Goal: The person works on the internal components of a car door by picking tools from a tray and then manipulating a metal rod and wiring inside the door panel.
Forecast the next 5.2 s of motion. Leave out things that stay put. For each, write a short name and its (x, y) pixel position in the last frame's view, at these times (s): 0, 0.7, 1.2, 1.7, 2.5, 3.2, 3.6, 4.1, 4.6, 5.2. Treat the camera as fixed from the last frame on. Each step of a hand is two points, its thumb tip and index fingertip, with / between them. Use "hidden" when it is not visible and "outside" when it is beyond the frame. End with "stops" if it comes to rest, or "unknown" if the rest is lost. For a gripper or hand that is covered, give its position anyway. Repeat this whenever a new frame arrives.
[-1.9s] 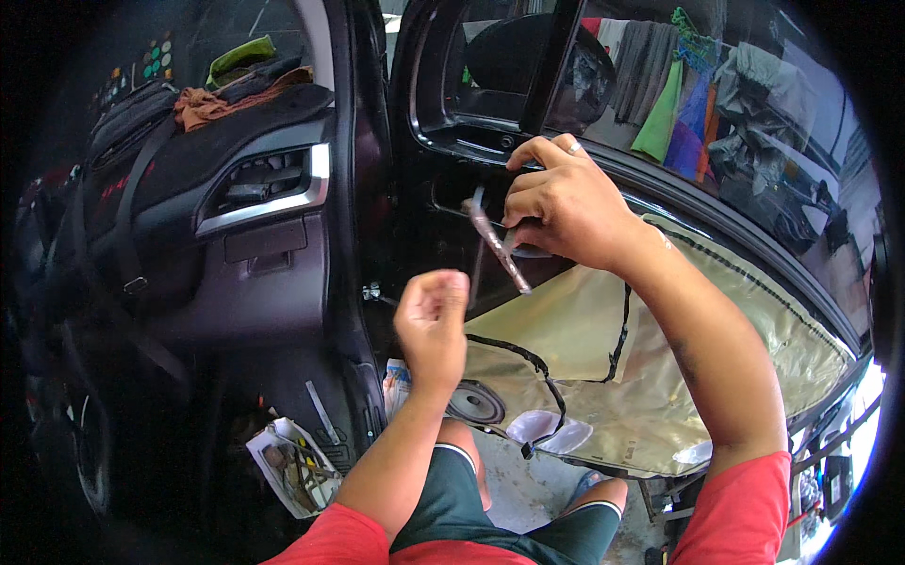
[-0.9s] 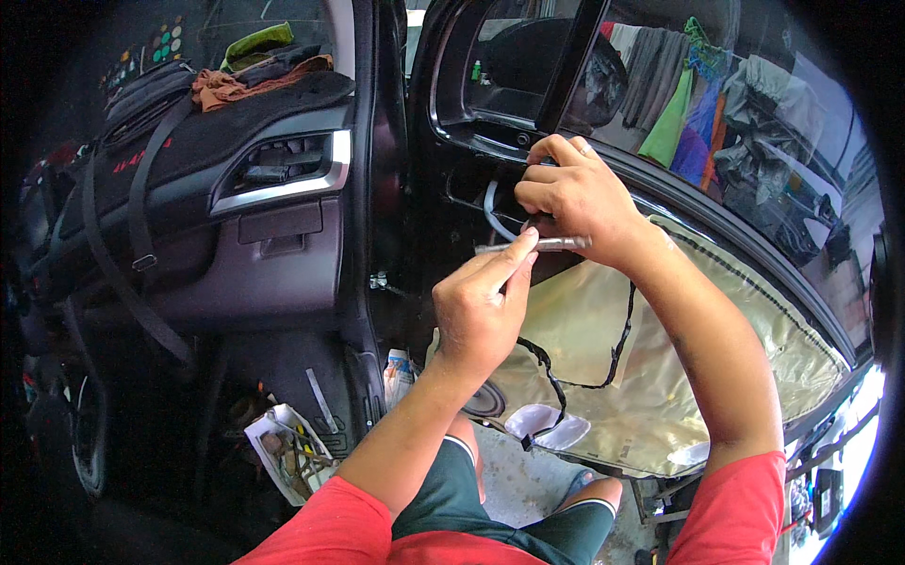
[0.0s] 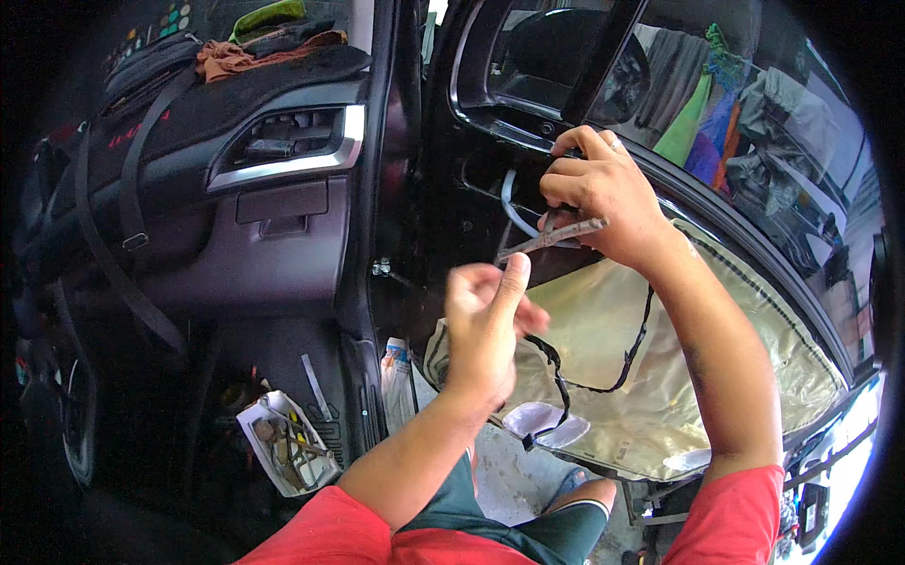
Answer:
metal T-handle socket wrench: (550, 233) (552, 237) (561, 230) (550, 245) (534, 217) (533, 219) (537, 217) (536, 220) (534, 213) (542, 213)
left hand: (522, 258)/(517, 262) (520, 279)/(474, 242) (542, 252)/(556, 230) (558, 276)/(506, 249) (542, 231)/(540, 208) (533, 225)/(526, 212) (540, 222)/(533, 205) (527, 230)/(535, 206) (530, 232)/(530, 210) (532, 228)/(539, 203)
right hand: (560, 216)/(566, 203) (566, 215)/(566, 198) (566, 208)/(565, 192) (568, 214)/(563, 200) (730, 243)/(741, 211) (710, 244)/(729, 208) (708, 247)/(728, 208) stops

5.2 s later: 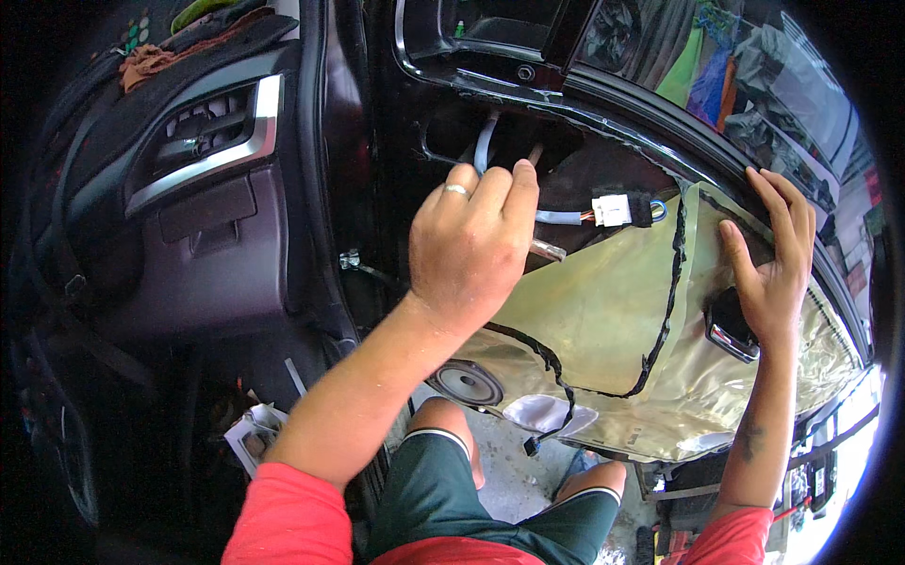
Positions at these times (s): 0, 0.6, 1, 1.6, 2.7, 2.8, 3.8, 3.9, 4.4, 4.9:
metal T-handle socket wrench: (527, 181) (524, 178) (534, 247) (533, 252) (481, 413) (481, 413) (447, 378) (439, 373) (455, 363) (466, 349)
left hand: (516, 200)/(523, 169) (510, 207)/(516, 170) (524, 222)/(518, 197) (505, 228)/(516, 206) (451, 429)/(459, 424) (452, 429)/(460, 424) (440, 407)/(429, 377) (431, 400)/(418, 373) (455, 391)/(434, 366) (464, 392)/(442, 347)
right hand: (735, 223)/(755, 173) (553, 266)/(575, 181) (475, 163)/(515, 176) (457, 172)/(513, 146) (542, 387)/(535, 367) (542, 388)/(536, 369) (491, 340)/(496, 310) (481, 334)/(487, 306) (480, 321)/(494, 285) (468, 323)/(514, 260)

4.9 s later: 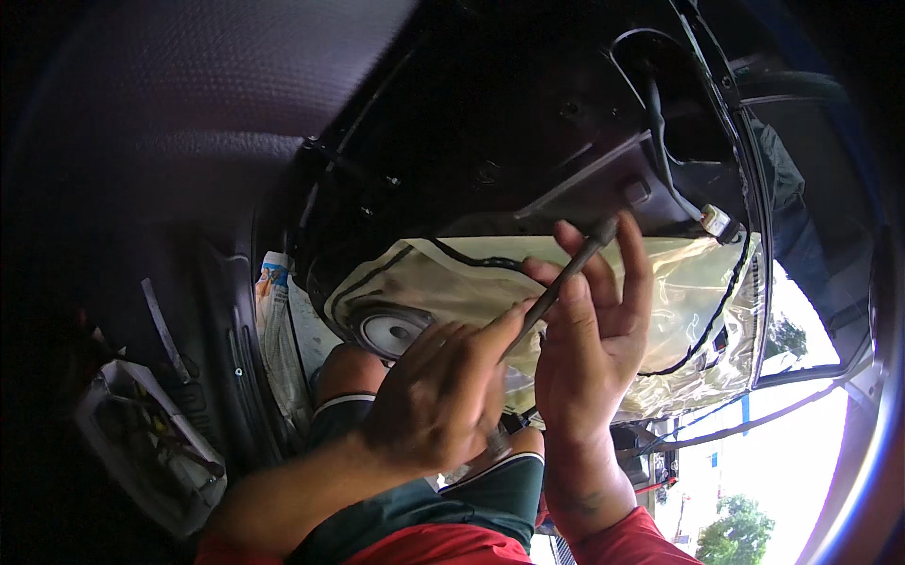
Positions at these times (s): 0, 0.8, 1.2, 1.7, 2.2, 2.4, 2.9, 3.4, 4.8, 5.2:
metal T-handle socket wrench: (537, 311) (681, 165) (690, 192) (698, 219) (698, 220) (701, 222) (705, 211) (710, 200) (690, 208) (728, 228)
left hand: (504, 368)/(513, 303) (649, 224)/(660, 191) (654, 215)/(667, 174) (662, 207)/(667, 166) (662, 211)/(668, 166) (666, 212)/(672, 163) (695, 210)/(700, 173) (703, 233)/(717, 159) (685, 184)/(703, 158) (684, 179)/(689, 141)
right hand: (569, 278)/(612, 217) (709, 227)/(688, 174) (719, 246)/(691, 191) (720, 238)/(694, 181) (718, 237)/(693, 182) (720, 237)/(695, 182) (727, 253)/(717, 211) (678, 236)/(671, 231) (686, 263)/(655, 260) (736, 245)/(730, 209)

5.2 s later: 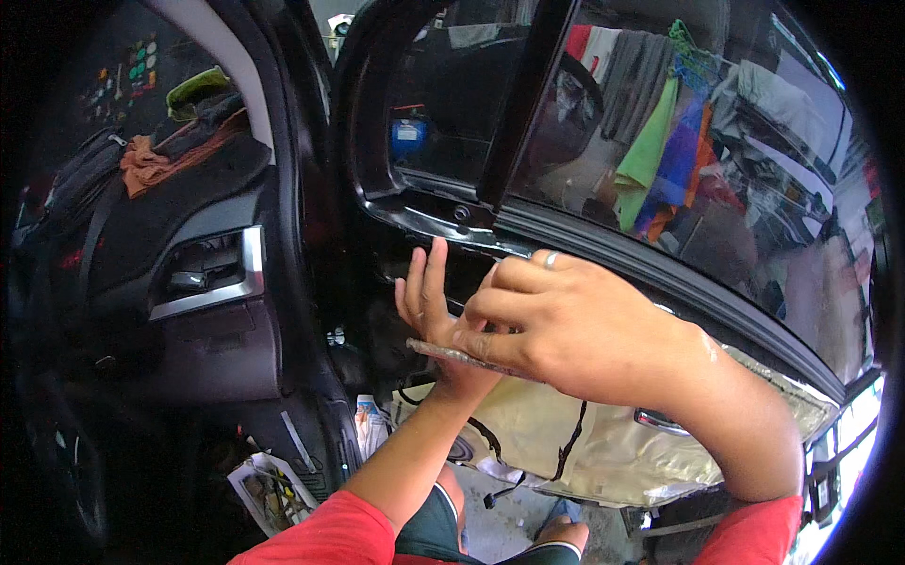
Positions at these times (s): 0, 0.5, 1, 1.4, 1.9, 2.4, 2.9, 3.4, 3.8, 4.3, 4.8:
metal T-handle socket wrench: (474, 359) (475, 342) (473, 336) (482, 333) (491, 336) (480, 339) (485, 331) (487, 337) (481, 335) (466, 326) (465, 327)
left hand: (512, 298)/(498, 264) (508, 284)/(488, 239) (510, 284)/(486, 236) (511, 296)/(479, 246) (521, 287)/(498, 241) (518, 287)/(497, 245) (515, 289)/(491, 245) (515, 290)/(491, 245) (477, 317)/(432, 277) (474, 346)/(462, 303) (426, 381)/(449, 398)
right hand: (521, 357)/(485, 336) (493, 339)/(488, 322) (507, 332)/(479, 322) (502, 326)/(493, 313) (514, 337)/(482, 322) (512, 334)/(488, 323) (505, 328)/(493, 311) (510, 329)/(493, 312) (502, 322)/(503, 306) (497, 320)/(491, 307) (492, 309)/(492, 299)

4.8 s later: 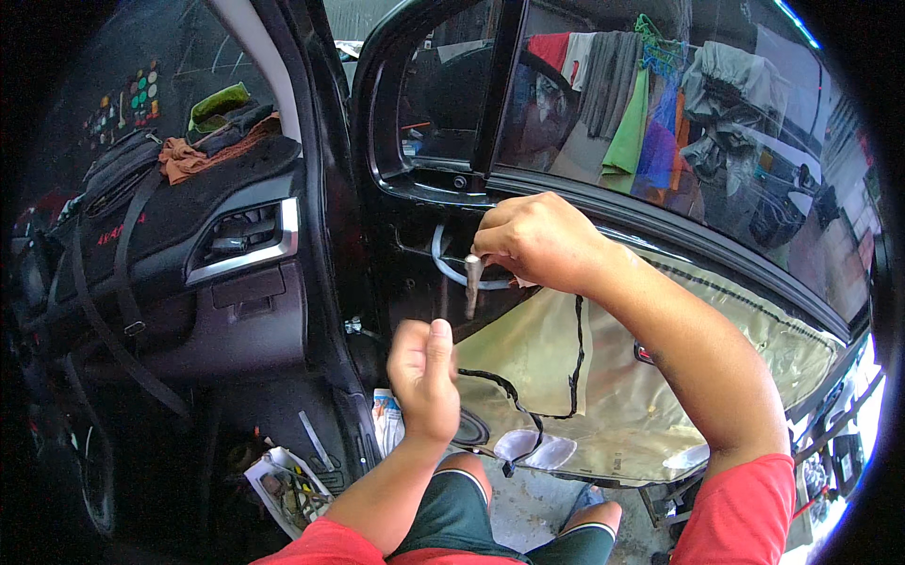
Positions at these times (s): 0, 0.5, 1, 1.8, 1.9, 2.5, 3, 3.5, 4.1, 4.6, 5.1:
metal T-handle socket wrench: (474, 280) (470, 275) (476, 279) (471, 275) (479, 275) (482, 275) (478, 260) (483, 272) (473, 269) (470, 270) (464, 267)
left hand: (442, 323)/(464, 343) (479, 293)/(461, 259) (474, 279)/(478, 287) (462, 299)/(451, 295) (472, 275)/(467, 281) (479, 298)/(458, 274) (481, 275)/(469, 239) (468, 269)/(478, 289) (464, 299)/(455, 277) (494, 267)/(477, 252) (477, 260)/(485, 259)
right hand: (496, 263)/(496, 253) (492, 256)/(498, 247) (494, 254)/(498, 246) (505, 255)/(495, 240) (504, 254)/(499, 240) (498, 251)/(499, 238) (497, 246)/(501, 236) (501, 246)/(502, 237) (501, 249)/(503, 241) (496, 245)/(492, 232) (498, 245)/(503, 238)

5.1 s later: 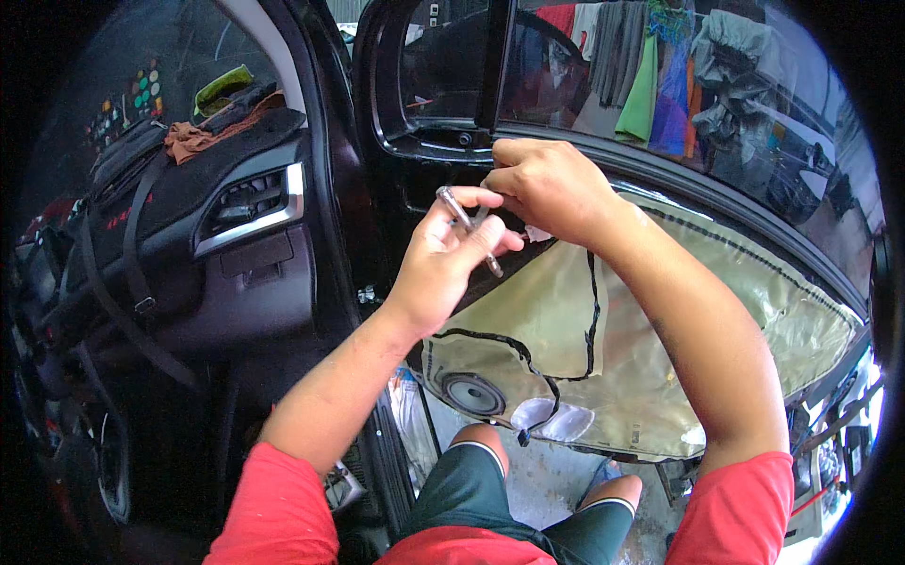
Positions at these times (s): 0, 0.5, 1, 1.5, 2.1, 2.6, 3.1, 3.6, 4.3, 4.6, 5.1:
metal T-handle socket wrench: (474, 225) (467, 213) (462, 210) (480, 197) (396, 266) (400, 215) (407, 210) (406, 206) (409, 212) (414, 209) (414, 231)
left hand: (485, 216)/(495, 215) (489, 177)/(479, 232) (495, 180)/(479, 229) (512, 187)/(500, 221) (367, 251)/(401, 260) (388, 193)/(400, 210) (401, 186)/(408, 221) (394, 177)/(401, 208) (432, 210)/(402, 230) (427, 228)/(405, 236) (411, 241)/(403, 235)
right hand: (508, 203)/(513, 195) (512, 201)/(510, 195) (505, 194)/(505, 189) (515, 197)/(506, 186) (509, 195)/(488, 167) (502, 196)/(489, 171) (500, 197)/(488, 172) (496, 198)/(487, 172) (498, 196)/(480, 178) (474, 181)/(453, 167) (414, 208)/(406, 199)

